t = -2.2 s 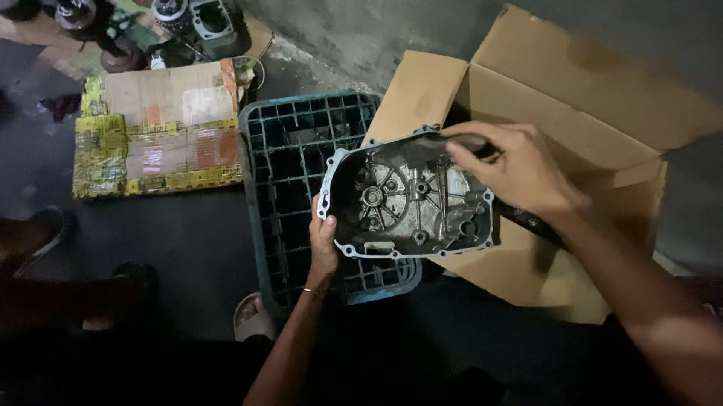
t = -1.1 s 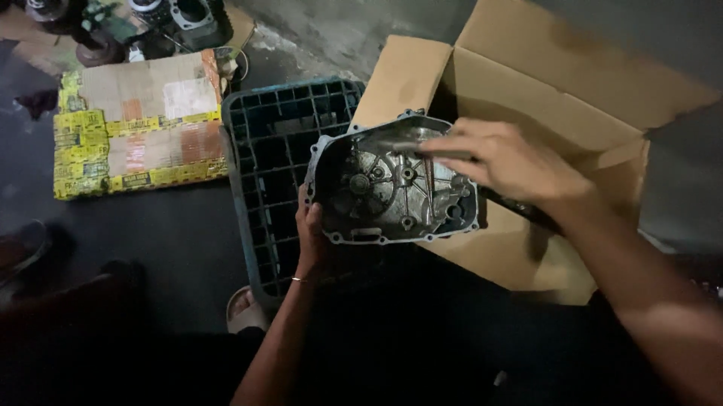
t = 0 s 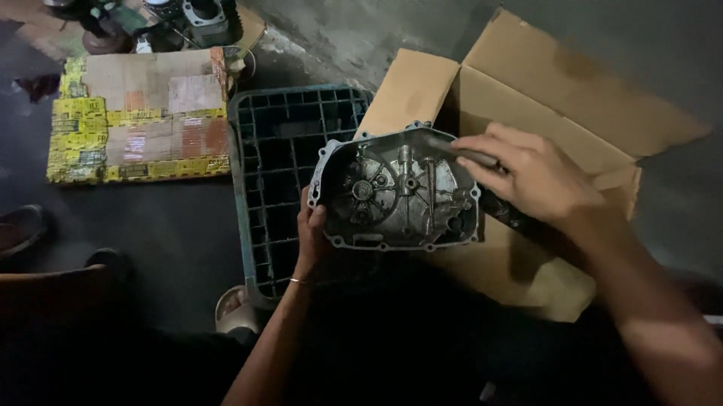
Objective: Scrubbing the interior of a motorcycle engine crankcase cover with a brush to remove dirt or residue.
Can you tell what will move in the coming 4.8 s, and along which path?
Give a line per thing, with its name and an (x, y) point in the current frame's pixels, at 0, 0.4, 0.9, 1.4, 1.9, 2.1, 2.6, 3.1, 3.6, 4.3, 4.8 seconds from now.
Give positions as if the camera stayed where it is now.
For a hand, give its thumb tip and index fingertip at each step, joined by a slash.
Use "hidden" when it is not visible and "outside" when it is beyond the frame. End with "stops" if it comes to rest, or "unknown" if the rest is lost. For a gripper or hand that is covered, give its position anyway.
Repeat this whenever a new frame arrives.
dark cleaning brush: (458, 151) (451, 151) (446, 157) (458, 161) (465, 172) (460, 176) (466, 157) (471, 167) (459, 181) (467, 163) (441, 155)
right hand: (466, 166)/(453, 143) (462, 170)/(448, 145) (453, 168)/(445, 148) (469, 170)/(459, 153) (471, 167)/(472, 156) (463, 180)/(464, 170) (469, 163)/(470, 149) (475, 170)/(475, 163) (468, 166)/(469, 155) (475, 166)/(469, 158) (445, 161)/(443, 148)

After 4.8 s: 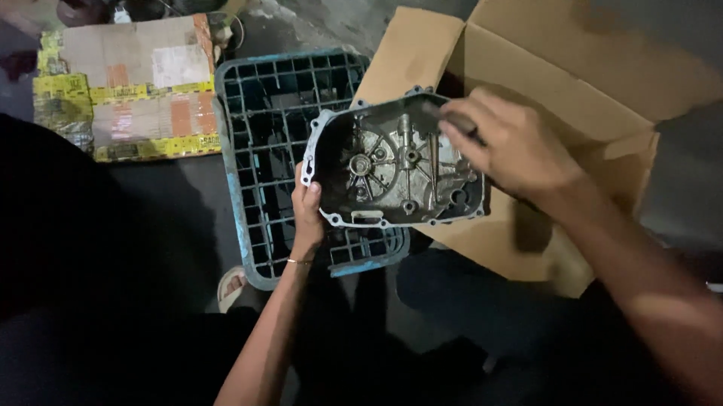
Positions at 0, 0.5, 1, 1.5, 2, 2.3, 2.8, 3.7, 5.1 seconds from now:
metal crankcase cover: (394, 160) (394, 157) (390, 153) (392, 161) (390, 157) (394, 154) (392, 158) (366, 153) (362, 152)
dark cleaning brush: (443, 117) (454, 110) (460, 129) (447, 161) (456, 114) (444, 120) (454, 139) (459, 138) (468, 136)
left hand: (316, 179)/(321, 155) (313, 178)/(319, 154) (313, 178)/(319, 154) (319, 182)/(320, 152) (313, 181)/(319, 156) (315, 180)/(319, 153) (312, 180)/(318, 153) (277, 175)/(290, 174) (267, 173)/(283, 174)
right hand: (447, 123)/(445, 109) (459, 126)/(455, 106) (471, 150)/(462, 144) (458, 138)/(463, 131) (455, 125)/(457, 112) (440, 131)/(444, 113) (468, 154)/(453, 139) (446, 151)/(474, 152) (456, 145)/(462, 145)

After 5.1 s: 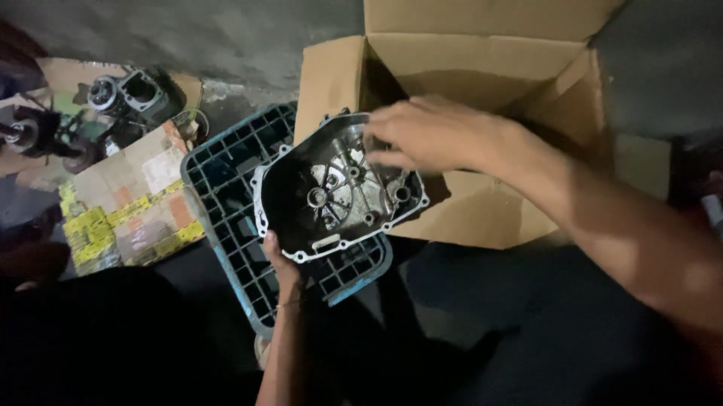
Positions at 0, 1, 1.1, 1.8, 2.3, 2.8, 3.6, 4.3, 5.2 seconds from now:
metal crankcase cover: (338, 187) (355, 186) (352, 183) (359, 179) (356, 182) (352, 179) (350, 182) (357, 188) (357, 188)
dark cleaning brush: (382, 152) (356, 140) (349, 144) (356, 144) (358, 174) (335, 153) (326, 138) (344, 183) (345, 169)
left hand: (260, 237)/(276, 232) (283, 228)/(287, 210) (279, 230)/(281, 208) (279, 230)/(282, 206) (280, 231)/(281, 207) (280, 217)/(278, 204) (289, 279)/(247, 223) (285, 289)/(260, 231) (307, 327)/(299, 276)
right hand: (371, 165)/(384, 160) (357, 144)/(370, 135) (354, 147)/(359, 141) (347, 154)/(348, 142) (361, 164)/(369, 165) (324, 169)/(330, 151) (321, 143)/(337, 133) (339, 161)/(337, 153) (352, 169)/(337, 160)

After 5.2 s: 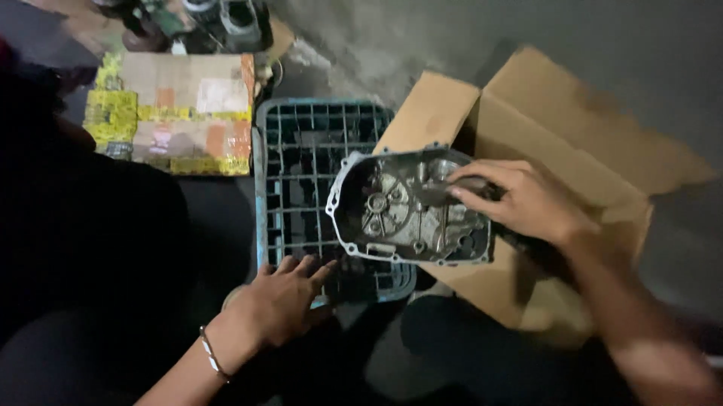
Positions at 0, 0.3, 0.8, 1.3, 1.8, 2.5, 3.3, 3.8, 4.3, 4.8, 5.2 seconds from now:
dark cleaning brush: (451, 191) (435, 205) (455, 160) (417, 176) (408, 208) (392, 186) (428, 173) (399, 186) (422, 189) (443, 196) (456, 178)
left hand: (332, 310)/(337, 259) (337, 311)/(341, 261) (335, 324)/(342, 270) (340, 322)/(345, 262) (338, 313)/(334, 271) (336, 332)/(339, 283) (326, 331)/(335, 285) (337, 339)/(341, 294) (334, 341)/(341, 295) (327, 347)/(330, 295) (329, 351)/(334, 293)
right hand: (457, 194)/(447, 180) (445, 209)/(429, 203) (454, 162)/(451, 154) (427, 195)/(408, 177) (429, 218)/(397, 210) (405, 203)/(398, 182) (437, 160)/(433, 159) (405, 191)/(397, 174) (421, 195)/(417, 195) (443, 189)/(444, 184) (455, 172)/(456, 170)

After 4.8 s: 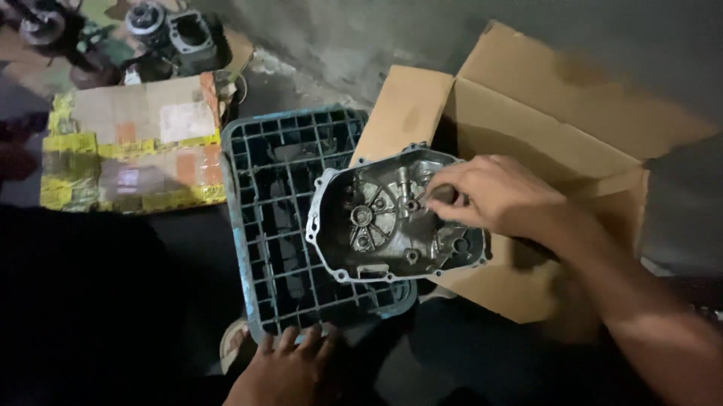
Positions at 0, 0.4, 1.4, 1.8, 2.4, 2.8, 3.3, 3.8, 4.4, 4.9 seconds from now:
dark cleaning brush: (433, 213) (444, 192) (438, 193) (462, 176) (463, 173) (457, 189) (460, 193) (468, 185) (413, 216) (411, 217)
left hand: (335, 391)/(331, 330) (337, 396)/(334, 329) (322, 378)/(336, 332) (332, 397)/(327, 326) (330, 401)/(330, 329) (338, 404)/(335, 334) outside/(318, 339) stops
right hand: (432, 206)/(431, 199) (441, 187)/(442, 183) (429, 188)/(435, 179) (460, 154)/(474, 154) (465, 155)/(473, 150) (454, 183)/(461, 175) (450, 188)/(454, 181) (472, 166)/(475, 164) (420, 227)/(413, 215) (417, 238)/(405, 224)

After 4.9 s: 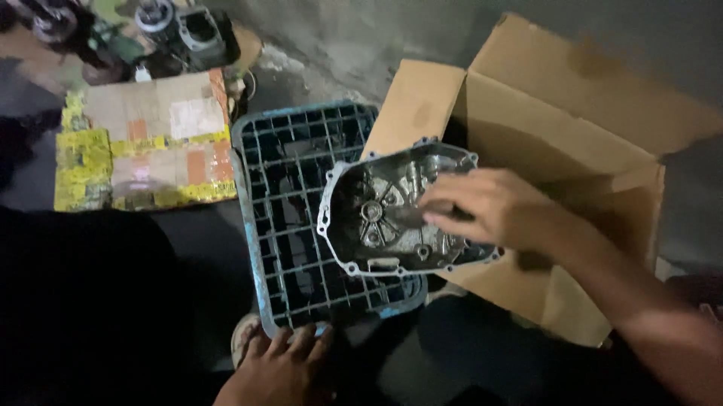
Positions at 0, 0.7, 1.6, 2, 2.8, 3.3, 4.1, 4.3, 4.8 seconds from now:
dark cleaning brush: (424, 212) (435, 172) (431, 174) (428, 197) (425, 202) (435, 179) (478, 172) (471, 181) (420, 192)
right hand: (430, 232)/(418, 219) (443, 178)/(444, 166) (444, 183)/(435, 165) (460, 208)/(424, 204) (469, 203)/(427, 204) (477, 182)/(440, 176) (485, 172)/(485, 160) (478, 179)/(477, 165) (430, 208)/(408, 198)

